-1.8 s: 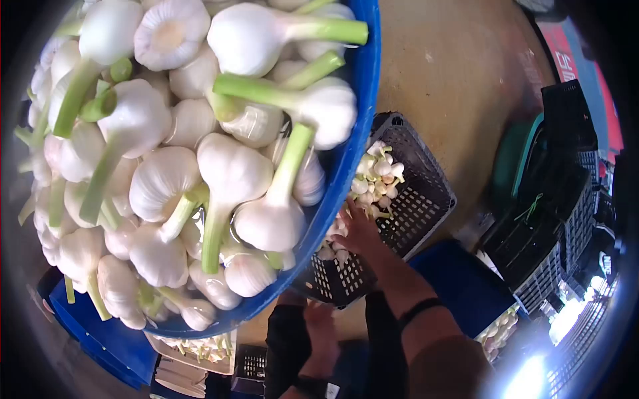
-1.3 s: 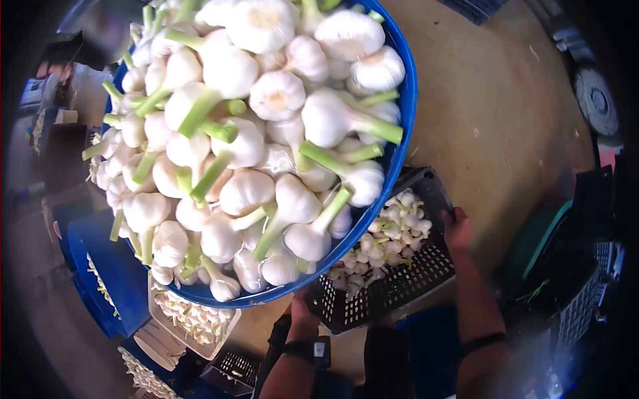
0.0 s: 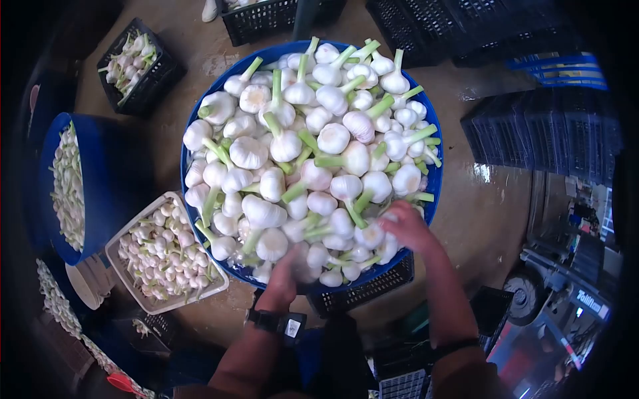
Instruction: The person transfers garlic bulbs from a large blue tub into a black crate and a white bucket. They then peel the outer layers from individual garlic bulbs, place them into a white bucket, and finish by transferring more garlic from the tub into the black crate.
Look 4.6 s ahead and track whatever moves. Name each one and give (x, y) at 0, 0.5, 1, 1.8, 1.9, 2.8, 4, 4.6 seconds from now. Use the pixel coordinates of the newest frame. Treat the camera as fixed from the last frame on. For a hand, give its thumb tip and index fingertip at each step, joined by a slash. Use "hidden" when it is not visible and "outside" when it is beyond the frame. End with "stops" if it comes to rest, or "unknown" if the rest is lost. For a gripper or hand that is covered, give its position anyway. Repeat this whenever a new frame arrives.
handful of garlic bulbs: hidden (343, 262) (358, 276) (341, 282) (336, 282) (348, 254) (383, 286) hidden
left hand: (296, 241)/(312, 238) (311, 254)/(323, 248) (334, 284)/(334, 261) (327, 298)/(327, 267) (321, 294)/(325, 267) (308, 240)/(338, 231) (373, 306)/(363, 264) (307, 246)/(317, 242)
right hand: (379, 224)/(386, 204) (362, 261)/(372, 244) (386, 281)/(386, 273) (383, 276)/(384, 274) (419, 261)/(420, 258) (382, 203)/(392, 183) (410, 265)/(384, 256) (389, 209)/(394, 199)

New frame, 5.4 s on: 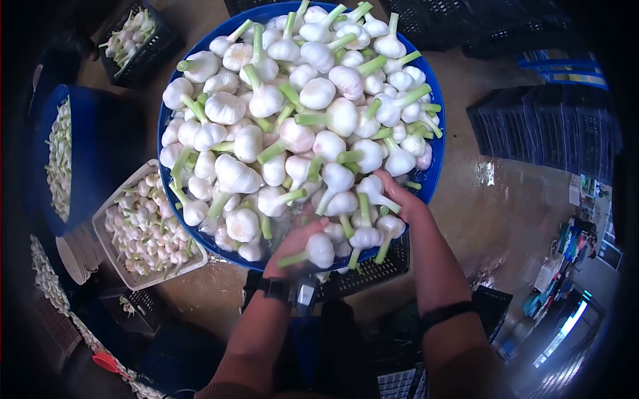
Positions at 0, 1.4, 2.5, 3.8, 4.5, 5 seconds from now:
handful of garlic bulbs: hidden (347, 188) (353, 235) hidden hidden hidden
handful of garlic bulbs: hidden hidden hidden (346, 198) (349, 219) (385, 279)
left hand: (318, 215)/(325, 209) (305, 201)/(321, 202) (325, 232)/(340, 219) (314, 213)/(294, 216) (315, 216)/(324, 212) (370, 330)/(365, 291)
right hand: (373, 169)/(362, 185) (387, 154)/(402, 144) (385, 195)/(365, 189) (377, 162)/(368, 170) (363, 168)/(345, 182) (446, 257)/(400, 242)

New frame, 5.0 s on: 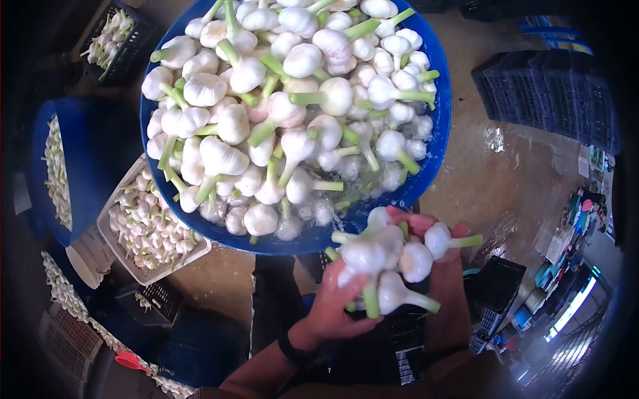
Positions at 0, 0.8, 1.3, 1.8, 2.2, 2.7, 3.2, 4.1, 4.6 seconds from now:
black plastic crate: (371, 241) (371, 241) (371, 241) (371, 241) (371, 241) (371, 241) (370, 223) stops
handful of garlic bulbs: hidden (355, 173) (347, 194) (385, 239) (397, 237) hidden hidden hidden hidden
left hand: (377, 315)/(370, 274) (296, 188)/(294, 194) (295, 178)/(323, 171) (361, 241)/(360, 214) (375, 275)/(383, 269) (345, 235)/(342, 222) (370, 204)/(369, 193) (337, 227)/(336, 224) (340, 229)/(338, 228)
right hand: (459, 233)/(407, 217) (397, 129)/(404, 127) (365, 146)/(355, 156) (407, 210)/(369, 200) (438, 217)/(418, 217) (385, 232)/(384, 228) (355, 257)/(357, 255) (361, 244)/(360, 245) (388, 276)/(389, 272)

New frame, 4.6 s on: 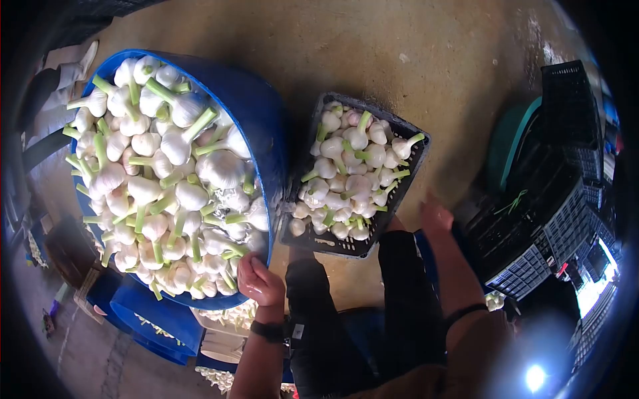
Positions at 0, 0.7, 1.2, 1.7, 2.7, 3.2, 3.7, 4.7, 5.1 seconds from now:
black plastic crate: (353, 175) (353, 175) (353, 175) (353, 175) (353, 175) (353, 175) (353, 175) (382, 133) (384, 80)
left hand: (252, 258)/(256, 255) (250, 258)/(255, 255) (252, 258)/(256, 255) (251, 259)/(255, 254) (308, 229)/(299, 224) (337, 152)/(334, 145) (317, 221)/(299, 222) (328, 173)/(331, 172) (367, 36)/(315, 27)
right hand: (418, 210)/(418, 203) (352, 215)/(359, 201) (315, 249)/(318, 249) (305, 218)/(302, 212) (379, 157)/(379, 140) (380, 162)/(372, 147) (334, 160)/(317, 146) (444, 86)/(451, 91) (462, 93)/(467, 97)

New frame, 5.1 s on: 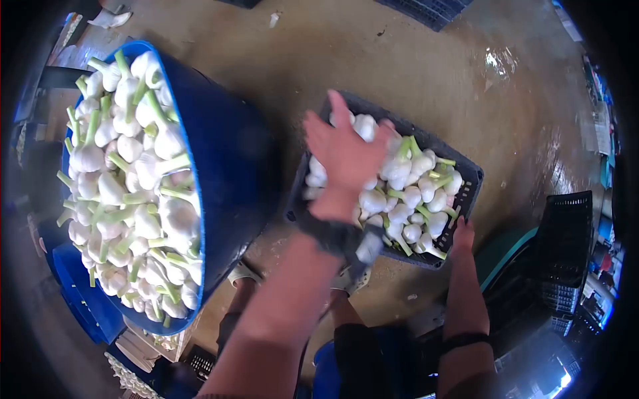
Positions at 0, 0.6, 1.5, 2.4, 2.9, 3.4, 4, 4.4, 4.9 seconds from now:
black plastic crate: (387, 182) (403, 176) (403, 176) hidden hidden hidden hidden hidden hidden
purple garlic bulb: hidden hidden hidden hidden hidden (146, 351) (143, 365) (150, 379) (198, 398)
pair of white garlic bulbs: hidden hidden hidden hidden hidden (140, 350) (135, 364) (140, 374) (187, 382)
left hand: (383, 143)/(337, 113) (222, 368)/(223, 369) (213, 396)/(216, 396) (187, 368)/(190, 367) (188, 369)/(190, 368) (189, 369)/(191, 367) (186, 369)/(189, 369) (150, 383)/(154, 380) outside/(200, 397)
right hand: (457, 218)/(461, 223) (299, 278)/(325, 259) (167, 340)/(147, 327) (141, 361)/(136, 362) (154, 335)/(149, 330) (139, 350)/(142, 349) (133, 364)/(137, 363) (139, 375)/(143, 373) (184, 382)/(186, 379)

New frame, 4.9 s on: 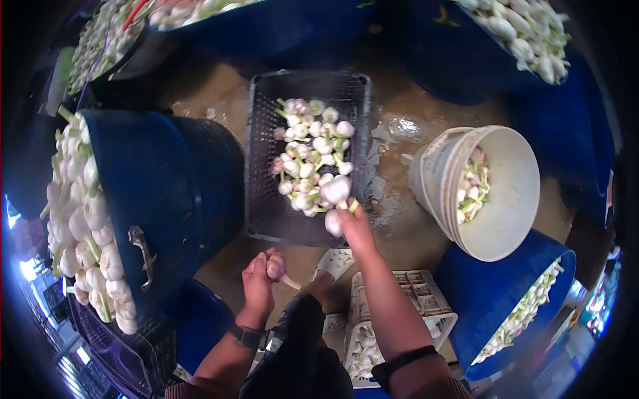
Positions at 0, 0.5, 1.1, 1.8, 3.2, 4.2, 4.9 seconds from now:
purple garlic bulb: (275, 266) (299, 290) (311, 343) (306, 348) (326, 358) hidden hidden
purple garlic peel: hidden hidden hidden (389, 346) (348, 362) (350, 268) (358, 208)
white garlic bulb: hidden hidden hidden hidden hidden (321, 158) (333, 193)
left hand: (261, 254)/(276, 251) (284, 277)/(297, 275) (316, 355)/(328, 331) (298, 356)/(295, 344) (305, 357)/(328, 350) (321, 158)/(314, 143) (336, 206)/(337, 174)
right hand: (341, 214)/(341, 207) (303, 309)/(309, 307) (334, 348)/(331, 345) (398, 353)/(399, 344) (335, 378)/(345, 364) (350, 264)/(347, 273) (339, 217)/(341, 212)

